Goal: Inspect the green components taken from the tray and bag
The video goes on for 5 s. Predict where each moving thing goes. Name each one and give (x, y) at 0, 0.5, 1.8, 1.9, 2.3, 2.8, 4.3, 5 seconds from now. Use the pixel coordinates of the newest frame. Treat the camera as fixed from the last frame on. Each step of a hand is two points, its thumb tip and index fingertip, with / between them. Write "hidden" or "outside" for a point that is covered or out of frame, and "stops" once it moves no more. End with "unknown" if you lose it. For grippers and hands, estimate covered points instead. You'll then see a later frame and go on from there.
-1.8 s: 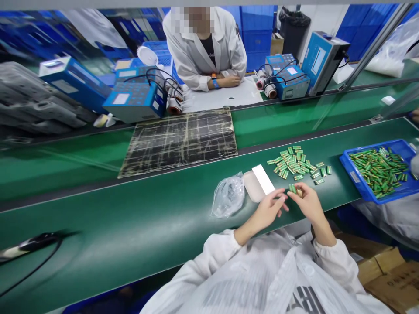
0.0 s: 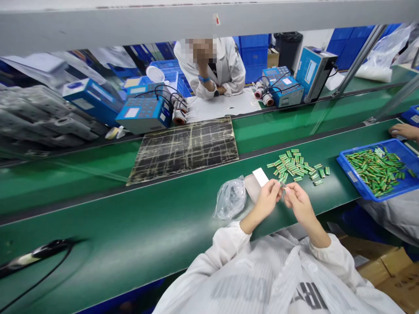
green battery pair: (318, 182) (318, 182) hidden hidden hidden hidden hidden (305, 186)
small yellow-handled blade: (285, 188) hidden hidden hidden hidden hidden (345, 193) hidden
left hand: (279, 181)/(282, 187) (289, 191)/(282, 200) (365, 170)/(358, 171) (361, 169)/(356, 169) (356, 167)/(355, 170) (357, 169)/(359, 171) (325, 183)/(315, 192) (310, 178)/(305, 194)
right hand: (286, 187)/(284, 192) (297, 185)/(299, 197) (328, 190)/(321, 197) (327, 189)/(321, 197) (326, 190)/(322, 198) (325, 189)/(322, 198) (328, 193)/(334, 190) (320, 191)/(314, 200)

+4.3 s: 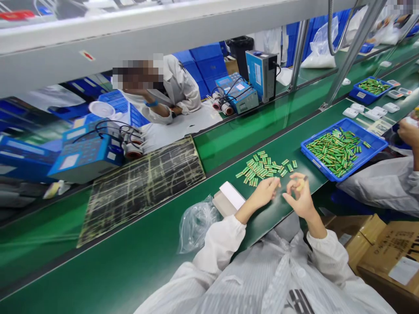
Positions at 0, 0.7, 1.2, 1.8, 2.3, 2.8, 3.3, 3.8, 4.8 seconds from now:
green battery pair: hidden (267, 187) (267, 185) (270, 187) (279, 205) (276, 202) (277, 198) (276, 198) hidden
small yellow-handled blade: (301, 184) hidden hidden hidden hidden (294, 192) (291, 193) (293, 197) hidden
left hand: (282, 180)/(278, 191) (264, 180)/(268, 196) (270, 187)/(267, 198) (274, 189)/(268, 201) (283, 208)/(271, 221) (282, 206)/(269, 208) (274, 197)/(278, 200) (269, 190)/(276, 195) (267, 193)/(274, 203)
right hand: (286, 189)/(293, 184) (275, 190)/(276, 200) (276, 190)/(277, 197) (278, 190)/(278, 197) (318, 173)/(318, 185) (280, 194)/(290, 200) (277, 195)/(288, 199) (282, 194)/(291, 202) (303, 172)/(314, 180)

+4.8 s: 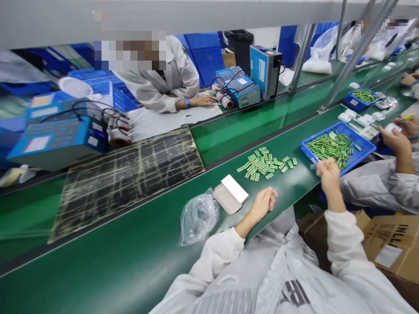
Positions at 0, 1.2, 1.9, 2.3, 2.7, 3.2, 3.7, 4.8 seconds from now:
green battery pair: (269, 176) (266, 182) (268, 182) (272, 185) (275, 191) (280, 194) (276, 196) (273, 192)
left hand: (272, 187)/(277, 196) (265, 179)/(267, 191) (266, 180)/(267, 191) (274, 186)/(271, 197) (277, 198)/(268, 206) (278, 193)/(273, 207) (272, 186)/(273, 200) (273, 193)/(271, 198)
right hand: (306, 168)/(316, 175) (282, 182)/(283, 191) (272, 189)/(278, 198) (274, 189)/(281, 199) (293, 178)/(299, 188) (277, 185)/(279, 192) (281, 184)/(285, 190) (280, 184)/(286, 190)

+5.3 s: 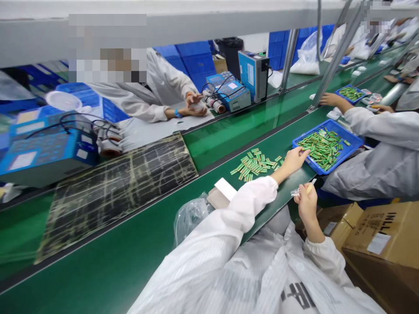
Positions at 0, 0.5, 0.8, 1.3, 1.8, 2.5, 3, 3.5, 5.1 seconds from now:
green battery pair: (277, 167) (277, 167) (277, 167) (270, 177) (269, 178) (271, 181) (274, 184) (276, 191) hidden
small yellow-handled blade: (310, 186) (316, 189) (289, 177) (285, 177) (280, 177) (276, 185) (278, 187) (306, 170) hidden
left hand: (309, 151)/(304, 156) (299, 170)/(299, 182) (271, 181)/(269, 190) (265, 176)/(266, 185) (266, 175)/(267, 186) (269, 177)/(268, 188) (276, 184)/(268, 193) (276, 188)/(271, 201) (274, 180)/(273, 190)
right hand: (300, 183)/(304, 190) (305, 188)/(307, 193) (281, 175)/(282, 179) (268, 182)/(272, 173) (279, 180)/(284, 191) (277, 185)/(286, 195) (275, 187)/(285, 196) (307, 171)/(306, 183) (288, 167)/(290, 177)

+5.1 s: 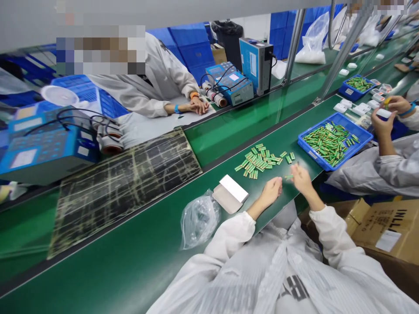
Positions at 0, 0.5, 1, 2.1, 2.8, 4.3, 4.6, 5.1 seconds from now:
green battery pair: (288, 160) (288, 160) (288, 160) (289, 162) (276, 178) (285, 197) (286, 191) (286, 188)
right hand: (295, 163)/(297, 174) (337, 139)/(336, 145) (334, 141)/(332, 146) (288, 163)/(291, 165) (287, 179)/(285, 184) (306, 165)/(308, 178) (293, 175)/(297, 184) (288, 179)/(290, 185)

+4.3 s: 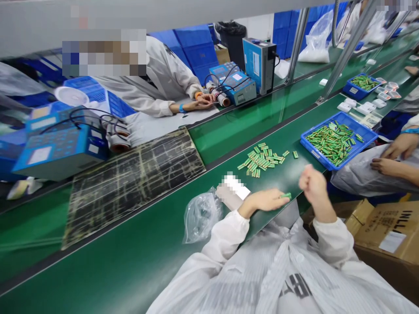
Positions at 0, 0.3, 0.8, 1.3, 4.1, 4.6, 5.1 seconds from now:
green battery pair: (287, 195) (288, 190) (288, 187) hidden hidden hidden hidden
green battery pair: (295, 154) (295, 154) (295, 154) (295, 154) (295, 154) (295, 154) (287, 160)
small yellow-handled blade: hidden hidden (299, 177) (329, 174) hidden hidden (297, 151)
left hand: (292, 197)/(277, 206) (291, 191)/(280, 201) (288, 184)/(284, 197) (313, 170)/(308, 178) (340, 149)/(338, 153) (302, 159)/(307, 167) (281, 167)/(279, 176)
right hand: (308, 165)/(310, 177) (295, 174)/(299, 183) (290, 178)/(292, 184) (321, 170)/(319, 175) (348, 143)/(350, 149) (305, 161)/(307, 170) (294, 152)/(298, 154)

